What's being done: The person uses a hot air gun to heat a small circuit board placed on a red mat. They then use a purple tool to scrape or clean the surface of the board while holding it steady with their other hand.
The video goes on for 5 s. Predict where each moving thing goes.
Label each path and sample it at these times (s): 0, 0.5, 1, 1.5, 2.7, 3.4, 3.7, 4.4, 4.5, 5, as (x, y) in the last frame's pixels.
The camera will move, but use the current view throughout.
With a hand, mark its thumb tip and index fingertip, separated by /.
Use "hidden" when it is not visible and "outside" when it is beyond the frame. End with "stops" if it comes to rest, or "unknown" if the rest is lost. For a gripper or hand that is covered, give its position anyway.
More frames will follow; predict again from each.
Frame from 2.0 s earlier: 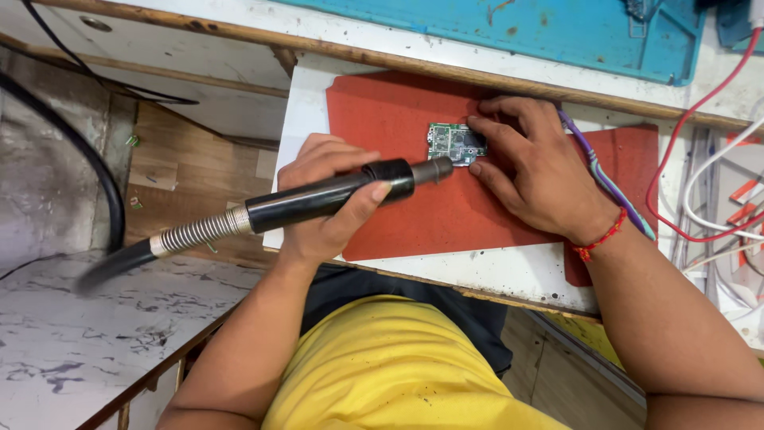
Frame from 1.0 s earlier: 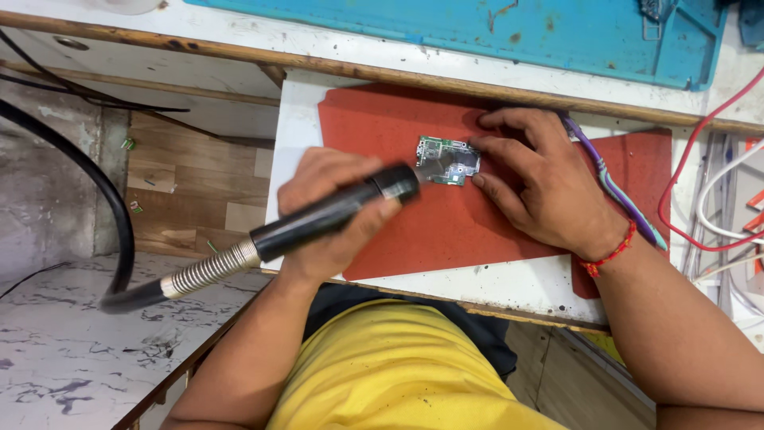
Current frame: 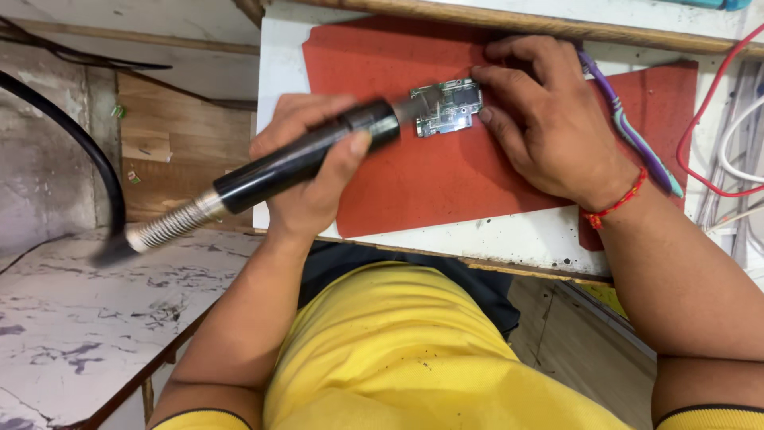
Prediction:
black hot air gun: (289, 165) (296, 184) (289, 166) (275, 160) (286, 167) (299, 177) (279, 164) (300, 180) (277, 161) (280, 164)
small green circuit board: (446, 107) (444, 127) (447, 112) (446, 108) stops
left hand: (363, 137)/(345, 108) (367, 154)/(351, 123) (357, 136)/(343, 109) (348, 134)/(337, 107) (354, 138)/(341, 115) (366, 145)/(349, 119) (350, 131)/(335, 108) (369, 149)/(356, 121) (348, 133)/(336, 110) (354, 135)/(341, 111)
right hand: (485, 113)/(480, 77) (483, 133)/(472, 89) (487, 119)/(473, 72) (484, 117)/(472, 70) (483, 122)/(473, 65) (475, 129)/(469, 73) stops

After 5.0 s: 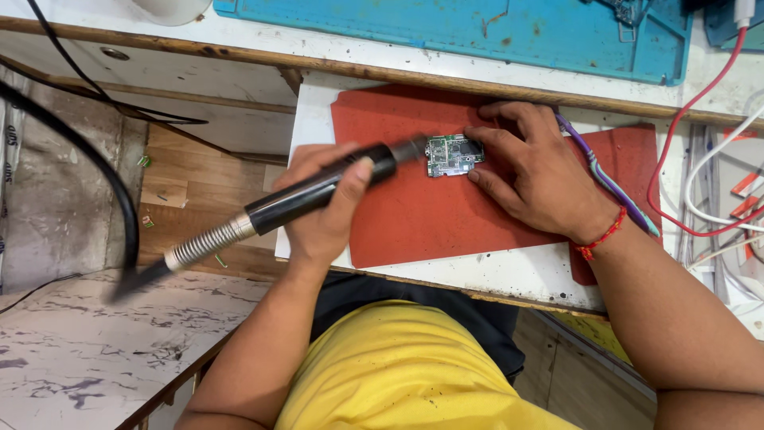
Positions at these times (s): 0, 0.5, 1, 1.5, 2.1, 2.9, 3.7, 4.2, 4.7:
black hot air gun: (306, 196) (286, 208) (306, 209) (310, 212) (307, 214) (324, 218) (309, 219) (320, 219) (311, 215)
small green circuit board: (454, 154) (452, 157) (453, 156) (452, 157) (451, 160) (436, 173) (441, 170) (452, 155) (451, 157)
left hand: (372, 174)/(360, 155) (348, 183)/(338, 161) (371, 190)/(357, 163) (374, 187)/(357, 163) (379, 198)/(366, 172) (400, 208)/(381, 170) (372, 193)/(357, 166) (388, 205)/(373, 173) (385, 205)/(371, 173)
right hand: (475, 176)/(469, 130) (474, 178)/(468, 132) (474, 177)/(466, 132) (478, 175)/(466, 134) (478, 167)/(479, 132) (473, 187)/(465, 151) (469, 179)/(464, 146) (481, 168)/(476, 134) (481, 169)/(474, 136)

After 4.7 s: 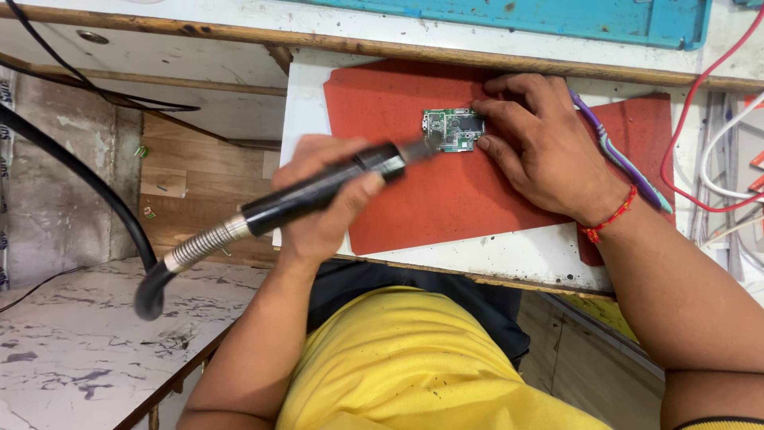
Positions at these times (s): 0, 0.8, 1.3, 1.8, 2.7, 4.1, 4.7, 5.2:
black hot air gun: (306, 196) (316, 200) (299, 194) (286, 188) (317, 211) (287, 199) (314, 173) (350, 173)
small green circuit board: (454, 130) (445, 140) (448, 140) (445, 141) (447, 141) (466, 131) (467, 139) (467, 143)
left hand: (384, 184)/(369, 149) (391, 184)/(373, 150) (378, 174)/(362, 146) (358, 164)/(342, 141) (382, 181)/(365, 153) (351, 160)/(334, 139) (375, 164)/(358, 135) (383, 170)/(362, 141)
right hand: (486, 143)/(478, 106) (477, 152)/(471, 114) (477, 152)/(472, 116) (474, 152)/(468, 117) (479, 155)/(471, 117) (490, 144)/(489, 104) (480, 166)/(472, 113) (481, 166)/(478, 116)

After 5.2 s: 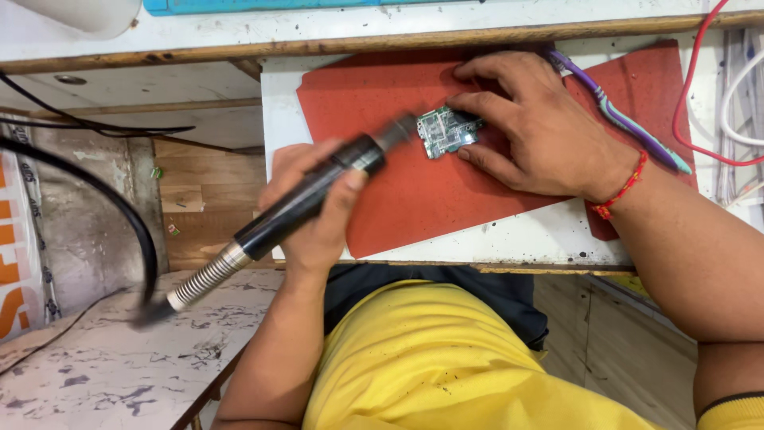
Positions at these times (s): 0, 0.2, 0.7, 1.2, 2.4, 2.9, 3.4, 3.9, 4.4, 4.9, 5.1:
black hot air gun: (298, 204) (309, 213) (308, 214) (280, 218) outside outside outside stops
small green circuit board: (449, 130) (445, 126) (445, 133) (455, 150) (436, 105) (436, 105) (436, 105) (434, 99) (436, 96) (441, 96) (440, 104)
purple toothbrush: (620, 117) (620, 117) (620, 117) hidden (635, 63) (620, 100) (554, 115) (454, 128) (454, 121) (454, 116) (435, 137)
left hand: (359, 177)/(336, 150) (367, 180)/(338, 150) (372, 189)/(346, 152) (371, 187)/(347, 154) outside outside (306, 121)/(282, 97) (432, 137)/(408, 88) (433, 137)/(407, 89) (433, 142)/(403, 93) (428, 143)/(403, 94)
right hand: (465, 154)/(452, 103) (461, 154)/(452, 99) (467, 156)/(455, 98) (467, 188)/(463, 116) (635, 135)/(699, 76) (624, 122)/(636, 103) (597, 136)/(592, 129) (489, 177)/(467, 132) (496, 174)/(463, 114) (498, 170)/(464, 117) (490, 178)/(450, 128)

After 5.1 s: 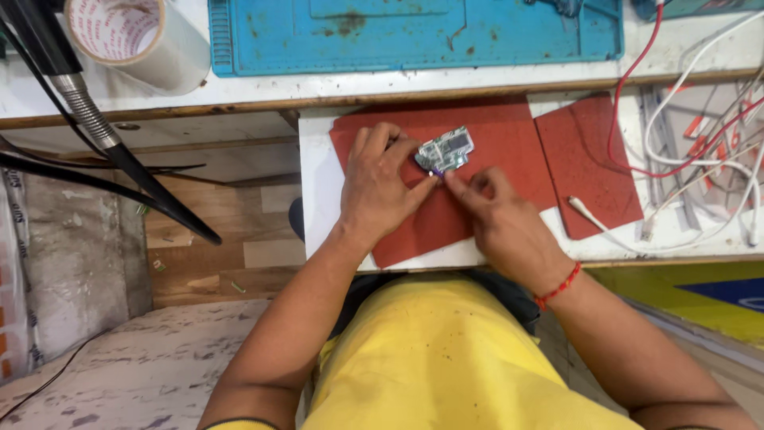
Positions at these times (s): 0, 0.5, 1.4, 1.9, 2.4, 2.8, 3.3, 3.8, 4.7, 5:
purple toothbrush: (441, 174) (448, 171) (458, 162) (467, 143) (446, 168) (473, 142) (461, 165) (458, 163) (460, 158) (454, 144)
left hand: (438, 180)/(418, 144) (439, 180)/(411, 126) (439, 185)/(412, 157) (436, 188)/(411, 158) (441, 186)/(412, 155) (444, 185)/(413, 158) (446, 186)/(415, 147) (440, 179)/(418, 140) (435, 184)/(414, 143) (436, 187)/(415, 145)
right hand: (485, 205)/(453, 168) (490, 201)/(457, 162) (489, 201)/(463, 167) (503, 191)/(476, 151) (489, 198)/(463, 159) (502, 192)/(480, 154) (496, 206)/(464, 171) (485, 205)/(462, 165) (494, 205)/(459, 165) (494, 187)/(463, 151)

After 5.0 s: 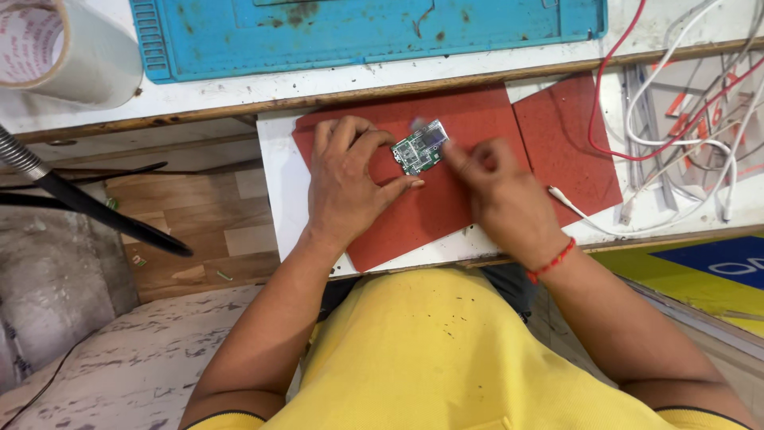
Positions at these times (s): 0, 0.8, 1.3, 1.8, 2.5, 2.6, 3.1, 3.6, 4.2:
purple toothbrush: (436, 139) (442, 152) (439, 138) (438, 153) (411, 164) (444, 140) (427, 165) (434, 180) (428, 160)
left hand: (418, 186)/(393, 144) (420, 192)/(395, 147) (419, 187)/(393, 141) (417, 181)/(392, 147) (417, 178)/(389, 133) (416, 182)/(383, 133) (415, 185)/(390, 141) (413, 180)/(385, 129) (412, 174)/(385, 122)
right hand: (479, 182)/(446, 146) (493, 190)/(449, 163) (477, 190)/(446, 152) (481, 191)/(449, 144) (465, 190)/(429, 153) (478, 189)/(442, 153) (478, 191)/(443, 153) (480, 209)/(444, 167) (467, 192)/(435, 147)

